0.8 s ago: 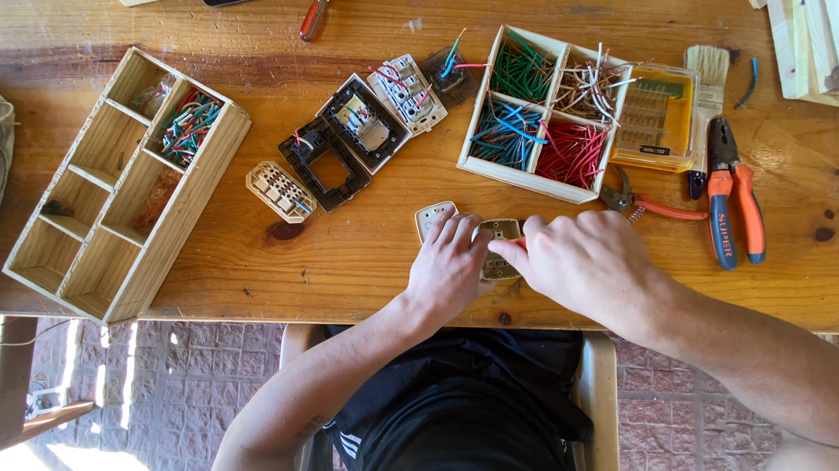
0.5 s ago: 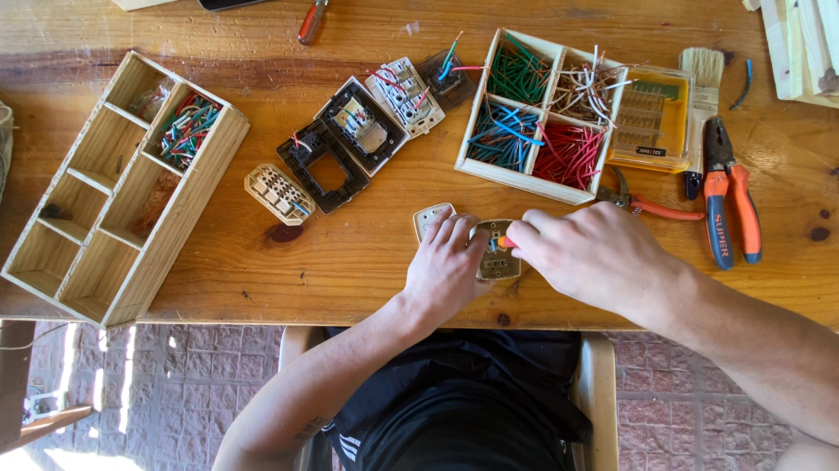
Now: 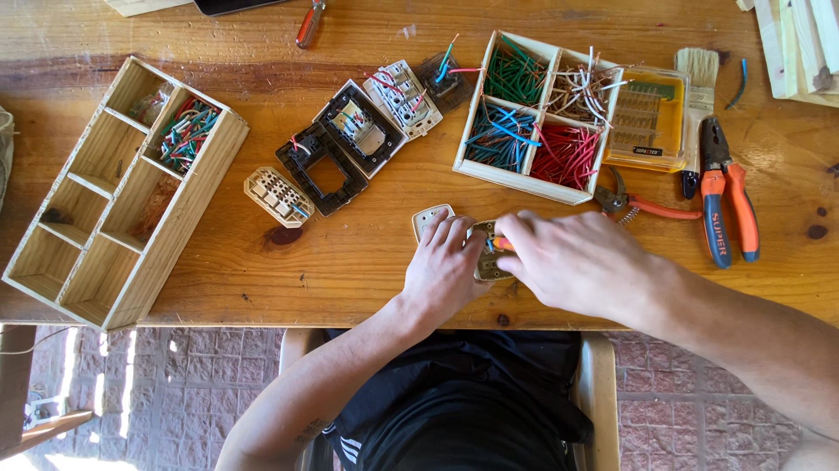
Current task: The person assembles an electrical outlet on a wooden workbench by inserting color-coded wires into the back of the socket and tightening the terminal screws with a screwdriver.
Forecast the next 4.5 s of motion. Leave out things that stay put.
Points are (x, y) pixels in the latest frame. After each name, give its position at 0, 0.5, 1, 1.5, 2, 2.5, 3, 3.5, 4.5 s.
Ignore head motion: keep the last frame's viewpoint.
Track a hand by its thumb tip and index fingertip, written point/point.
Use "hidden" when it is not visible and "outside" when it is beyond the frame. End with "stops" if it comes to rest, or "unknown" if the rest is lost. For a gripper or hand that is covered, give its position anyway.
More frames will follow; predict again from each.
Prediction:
orange-red screwdriver: (503, 243) (505, 242) (524, 241) (537, 244) (522, 242) (524, 234) (519, 228) (526, 220) (559, 245)
beige electrical socket: (493, 251) (491, 249) (492, 249) (496, 251) (496, 251) (497, 250) (496, 248) (498, 246) (510, 234)
left hand: (486, 282)/(479, 239) (486, 283)/(479, 238) (487, 283)/(479, 233) (496, 283)/(485, 218) (493, 283)/(491, 222) (491, 282)/(490, 219) (494, 280)/(489, 214) (497, 278)/(488, 213) (495, 268)/(485, 187)
right hand: (506, 246)/(520, 231) (504, 251)/(520, 247) (525, 251)/(530, 241) (532, 251)/(534, 237) (534, 261)/(529, 250) (518, 256)/(523, 231) (538, 241)/(528, 236) (552, 226)/(536, 225) (572, 275)/(585, 270)

